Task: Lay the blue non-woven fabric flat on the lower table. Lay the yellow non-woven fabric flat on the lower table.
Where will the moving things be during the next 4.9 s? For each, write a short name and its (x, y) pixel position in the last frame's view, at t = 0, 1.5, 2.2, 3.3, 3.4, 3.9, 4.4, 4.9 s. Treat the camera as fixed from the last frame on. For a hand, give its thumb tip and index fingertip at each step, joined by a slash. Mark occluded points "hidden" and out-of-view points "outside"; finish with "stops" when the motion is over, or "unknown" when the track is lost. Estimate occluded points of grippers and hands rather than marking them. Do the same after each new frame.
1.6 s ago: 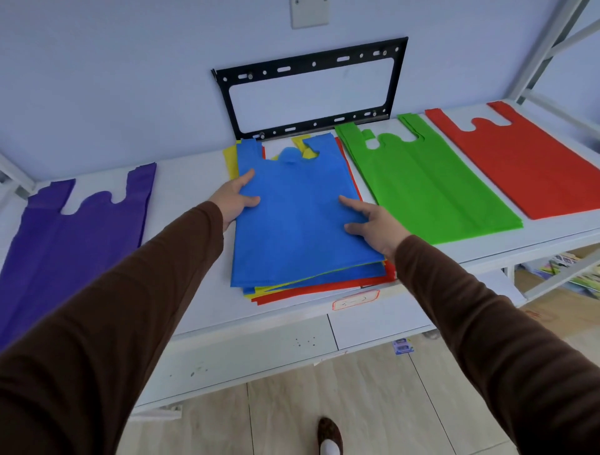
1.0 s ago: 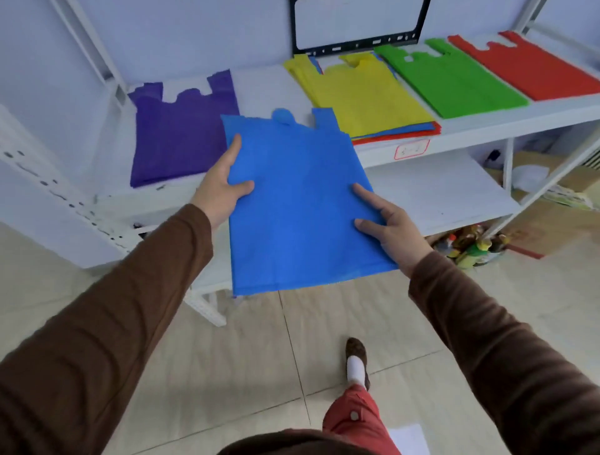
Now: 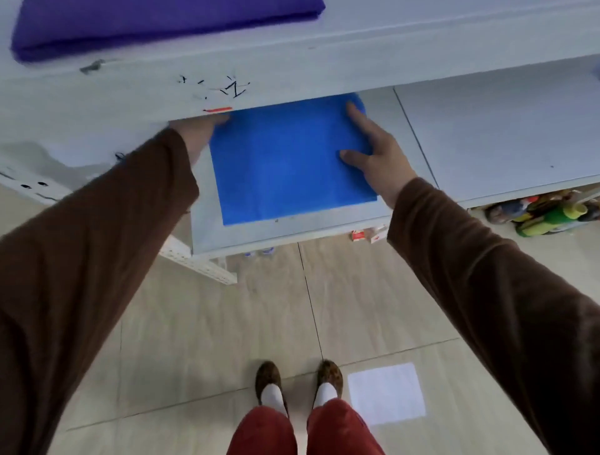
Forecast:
blue non-woven bag: (286, 155) (300, 197) stops
left hand: (223, 126)/(233, 130) (247, 183)/(238, 162) (433, 220)/(446, 156) outside outside outside outside outside
right hand: (341, 155)/(344, 111) (337, 198)/(335, 183) outside/(597, 151) outside outside outside outside outside

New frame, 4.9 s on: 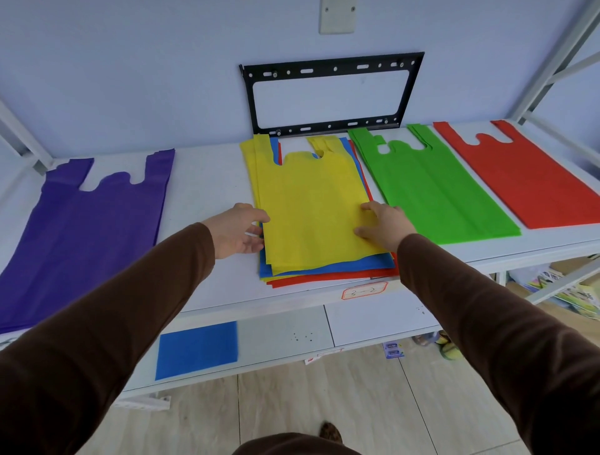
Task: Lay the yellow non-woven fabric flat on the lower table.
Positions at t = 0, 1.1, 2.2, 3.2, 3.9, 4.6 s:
yellow non-woven bag: (313, 208) (310, 209) (306, 221) outside (316, 334) (294, 319)
left hand: (270, 220)/(263, 218) (274, 213)/(254, 189) (263, 200)/(266, 172) (322, 454)/(311, 402) (270, 284)/(272, 279) (263, 297)/(260, 279)
right hand: (356, 229)/(364, 205) (356, 239)/(354, 201) (354, 226)/(350, 207) outside/(436, 452) (343, 315)/(347, 287) (323, 320)/(321, 300)

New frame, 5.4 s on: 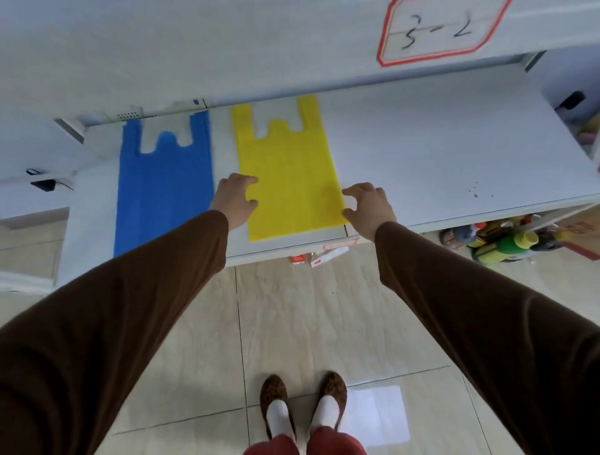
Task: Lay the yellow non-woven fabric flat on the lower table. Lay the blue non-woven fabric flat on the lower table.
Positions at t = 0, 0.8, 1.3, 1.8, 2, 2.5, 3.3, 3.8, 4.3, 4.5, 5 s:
left hand: (254, 199)/(254, 179) (85, 122)/(146, 13) outside outside outside outside outside outside outside outside outside

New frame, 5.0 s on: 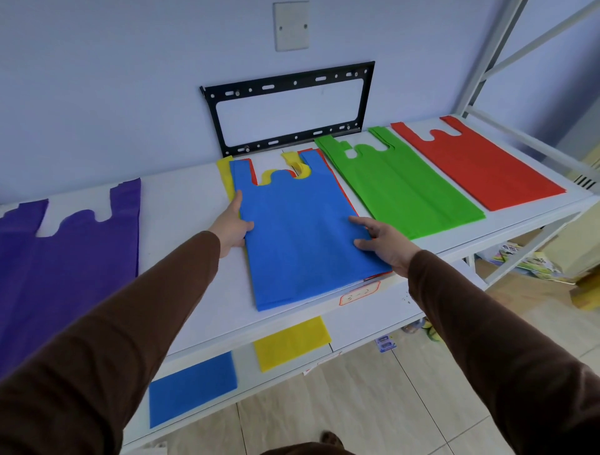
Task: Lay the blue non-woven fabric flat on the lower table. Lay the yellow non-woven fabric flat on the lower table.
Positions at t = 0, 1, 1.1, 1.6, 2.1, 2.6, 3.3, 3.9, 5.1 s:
blue non-woven bag: (305, 235) (302, 324) (306, 369) outside (192, 414) (175, 337) (189, 353) (199, 376) (199, 376)
left hand: (255, 224)/(240, 194) (238, 308)/(218, 256) (240, 365)/(218, 309) outside (140, 409)/(134, 370) (140, 340)/(134, 314) (159, 358)/(151, 331) (168, 397)/(172, 370) (284, 273)/(279, 242)
right hand: (356, 245)/(348, 222) (376, 352)/(362, 305) (387, 403)/(368, 349) outside (239, 421)/(230, 382) (212, 354)/(211, 327) (223, 367)/(222, 344) (241, 389)/(238, 369) (374, 249)/(367, 229)

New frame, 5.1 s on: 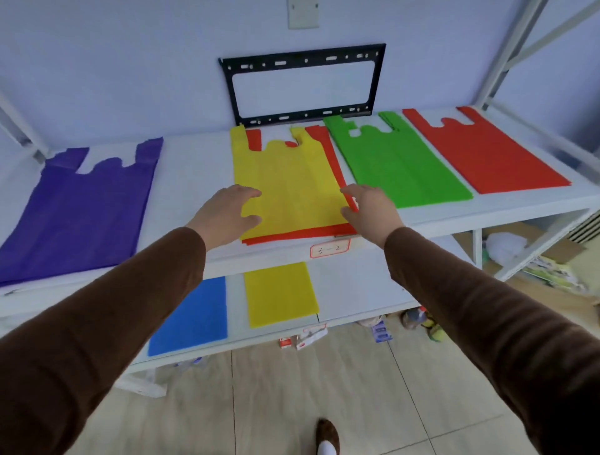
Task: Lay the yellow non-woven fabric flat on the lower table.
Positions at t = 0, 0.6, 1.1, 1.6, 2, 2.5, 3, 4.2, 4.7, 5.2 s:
yellow non-woven bag: (289, 188) (287, 189) (286, 187) (294, 161) (307, 201) (278, 288) outside (278, 286) (277, 284) (281, 295)
left hand: (258, 216)/(259, 191) (257, 196)/(258, 185) (258, 194)/(255, 181) (258, 175)/(242, 168) (272, 198)/(266, 170) (234, 267)/(226, 216) (213, 441)/(209, 382) (256, 287)/(251, 268) (252, 284)/(247, 265) (253, 302)/(252, 287)
right hand: (344, 207)/(342, 190) (320, 197)/(337, 177) (321, 192)/(328, 182) (346, 175)/(344, 168) (352, 217)/(350, 180) (339, 313)/(332, 264) outside/(317, 427) (312, 300)/(309, 280) (310, 299)/(310, 279) (317, 313)/(316, 298)

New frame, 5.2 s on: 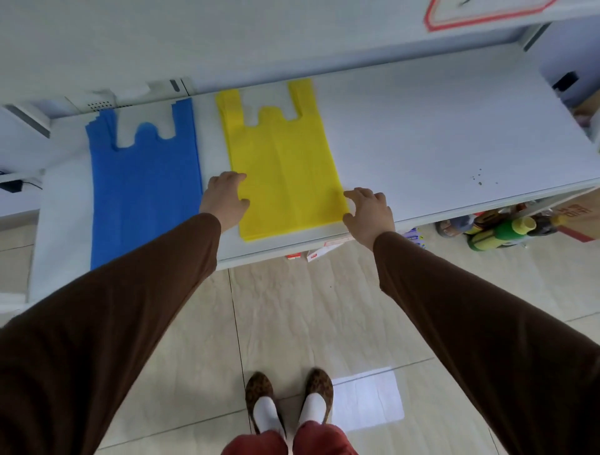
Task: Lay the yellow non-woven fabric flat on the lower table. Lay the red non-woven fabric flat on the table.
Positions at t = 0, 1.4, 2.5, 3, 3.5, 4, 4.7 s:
left hand: (246, 201)/(242, 177) outside outside unknown
right hand: (352, 218)/(348, 195) outside outside unknown

